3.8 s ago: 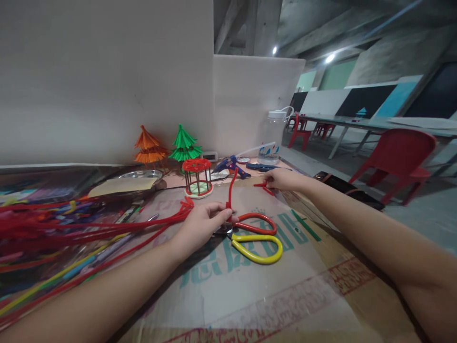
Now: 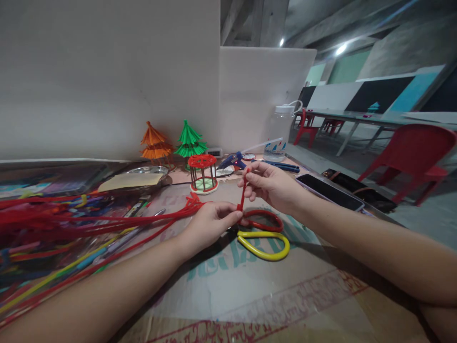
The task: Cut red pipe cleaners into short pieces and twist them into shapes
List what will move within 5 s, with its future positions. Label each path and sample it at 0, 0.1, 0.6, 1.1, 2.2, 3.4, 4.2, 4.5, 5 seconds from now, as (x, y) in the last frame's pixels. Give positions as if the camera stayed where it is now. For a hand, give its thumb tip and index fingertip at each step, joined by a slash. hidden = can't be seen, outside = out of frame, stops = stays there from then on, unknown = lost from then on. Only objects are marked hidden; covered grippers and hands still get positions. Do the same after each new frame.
red and yellow handled scissors: (254, 233) (254, 233) (254, 233) (250, 235) (280, 197) (274, 200) (274, 200) (271, 199) (250, 226)
long red pipe cleaner: (243, 191) (244, 191) (231, 180) (230, 178) (229, 176) (235, 178) (235, 179) (231, 182) (225, 188)
short red pipe cleaner piece: (239, 207) (239, 207) (230, 197) (229, 196) (228, 194) (232, 199) (232, 200) (231, 198) (222, 188)
left hand: (245, 214)/(246, 222) (245, 213)/(245, 221) (239, 202)/(239, 207) (239, 200)/(236, 206) (235, 199)/(235, 204) (239, 205)/(240, 206) (238, 204)/(239, 205) (237, 203)/(238, 209) (229, 191)/(228, 194)
right hand: (244, 175)/(246, 174) (246, 173)/(249, 172) (248, 201)/(248, 197) (254, 239)/(249, 225) (266, 204)/(254, 194) (263, 213)/(253, 202) (263, 212)/(254, 206) (259, 210)/(253, 206) (249, 227)/(242, 216)

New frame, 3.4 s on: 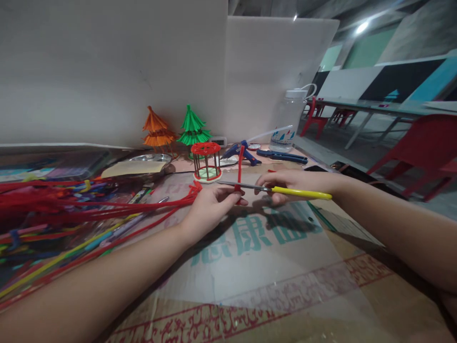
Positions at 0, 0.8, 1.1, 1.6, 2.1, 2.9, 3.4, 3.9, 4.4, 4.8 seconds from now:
red and yellow handled scissors: (282, 191) (282, 190) (279, 189) (255, 216) (255, 221) stops
long red pipe cleaner: (240, 167) (240, 168) (236, 171) (230, 177) (223, 182) (223, 182) (242, 163) (236, 183) (244, 180) (245, 186)
short red pipe cleaner piece: (237, 189) (237, 189) (236, 187) (226, 177) (238, 189) (246, 200) (236, 188) (223, 175) (233, 184) (240, 191)
left hand: (244, 194)/(245, 196) (243, 194)/(244, 195) (243, 193)/(243, 198) (235, 180)/(233, 183) (244, 195)/(245, 199) (248, 204)/(250, 214) (245, 193)/(246, 200) (232, 179)/(231, 184) (240, 187)/(241, 193) (243, 194)/(245, 199)
right hand: (269, 203)/(258, 193) (270, 202)/(260, 196) (265, 200)/(259, 196) (254, 217)/(246, 206) (239, 188)/(236, 191) (240, 182)/(231, 179) (240, 168)/(240, 173) (239, 187)/(240, 186) (251, 184)/(241, 188) (247, 187)/(243, 182)

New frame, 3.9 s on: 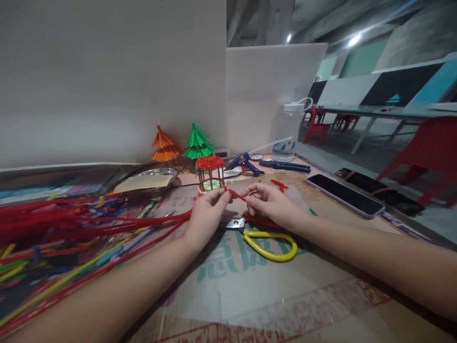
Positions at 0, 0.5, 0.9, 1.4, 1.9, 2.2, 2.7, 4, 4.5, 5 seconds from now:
long red pipe cleaner: (239, 196) (246, 194) (248, 199) (249, 199) (249, 201) (246, 194) (245, 194) (246, 194) (246, 194) (239, 191)
short red pipe cleaner piece: (226, 189) (236, 197) (243, 204) (244, 204) (244, 204) (242, 201) (243, 204) (243, 202) (243, 202) (237, 199)
left hand: (235, 192)/(235, 196) (243, 200)/(245, 205) (247, 207)/(249, 211) (247, 207)/(250, 214) (249, 208)/(251, 214) (248, 205)/(251, 210) (252, 209)/(254, 216) (250, 209)/(253, 213) (250, 209)/(254, 214) (247, 205)/(247, 210)
right hand: (243, 200)/(244, 198) (254, 196)/(244, 201) (250, 199)/(246, 195) (246, 193)/(249, 200) (252, 188)/(254, 197) (247, 187)/(246, 190) (241, 200)/(247, 201) (242, 199)/(247, 199) (241, 199)/(246, 199) (239, 223)/(242, 203)

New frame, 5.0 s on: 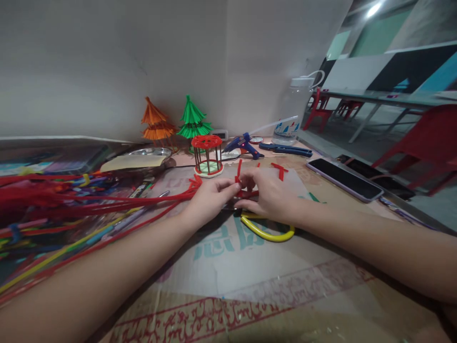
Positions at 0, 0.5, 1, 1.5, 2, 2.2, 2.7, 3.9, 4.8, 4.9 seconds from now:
red and yellow handled scissors: (257, 218) (257, 218) (257, 218) (257, 218) (257, 218) (257, 218) (257, 218) (297, 175) (287, 183) (287, 184)
right hand: (237, 204)/(240, 185) (238, 198)/(241, 187) (238, 202)/(242, 189) (240, 199)/(244, 189) (238, 202)/(242, 189) (239, 200)/(243, 189) (240, 202)/(244, 187) (286, 187)/(271, 181) (276, 198)/(267, 190) (275, 197)/(267, 190)

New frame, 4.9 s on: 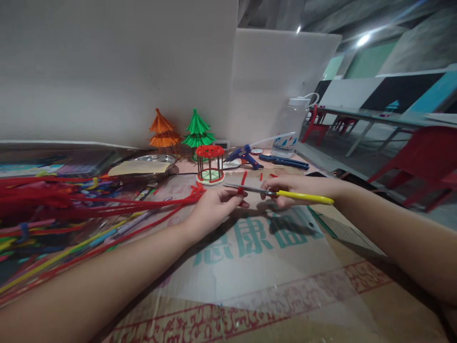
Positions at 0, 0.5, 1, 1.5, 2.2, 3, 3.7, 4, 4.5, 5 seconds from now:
red and yellow handled scissors: (285, 194) (285, 195) (284, 195) (284, 194) (257, 214) (253, 217) stops
short red pipe cleaner piece: (240, 191) (241, 192) (241, 193) (240, 192) (224, 175) (228, 179) (237, 188) (236, 187) (234, 184) (233, 183)
short red pipe cleaner piece: hidden hidden hidden hidden (240, 177) (237, 173) (242, 187) (257, 183) (263, 176) (268, 182)
left hand: (244, 198)/(248, 199) (245, 198)/(249, 199) (246, 199)/(248, 200) (245, 197)/(247, 199) (232, 179)/(232, 182) (236, 182)/(235, 186) (242, 193)/(241, 198) (241, 191)/(241, 195) (240, 188)/(237, 190) (241, 188)/(236, 190)
right hand: (273, 207)/(266, 200) (271, 207)/(266, 200) (274, 207)/(266, 201) (271, 206)/(264, 201) (254, 218)/(247, 205) (238, 173)/(237, 175) (236, 191)/(236, 190) (252, 177)/(255, 183) (262, 164)/(256, 174) (278, 168)/(278, 170)

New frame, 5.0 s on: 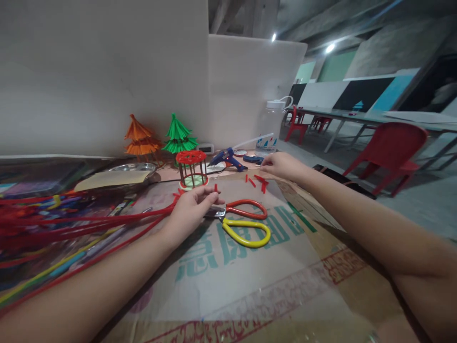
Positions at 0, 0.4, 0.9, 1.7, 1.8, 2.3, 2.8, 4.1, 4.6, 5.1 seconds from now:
short red pipe cleaner piece: (252, 183) (252, 183) (252, 183) (244, 185) (245, 186) (247, 191) stops
right hand: (261, 169)/(261, 171) (262, 176)/(263, 178) (268, 188)/(267, 188) (250, 183)/(247, 184) (250, 181)/(247, 182) (256, 162)/(260, 167) (234, 187)/(230, 191) unknown

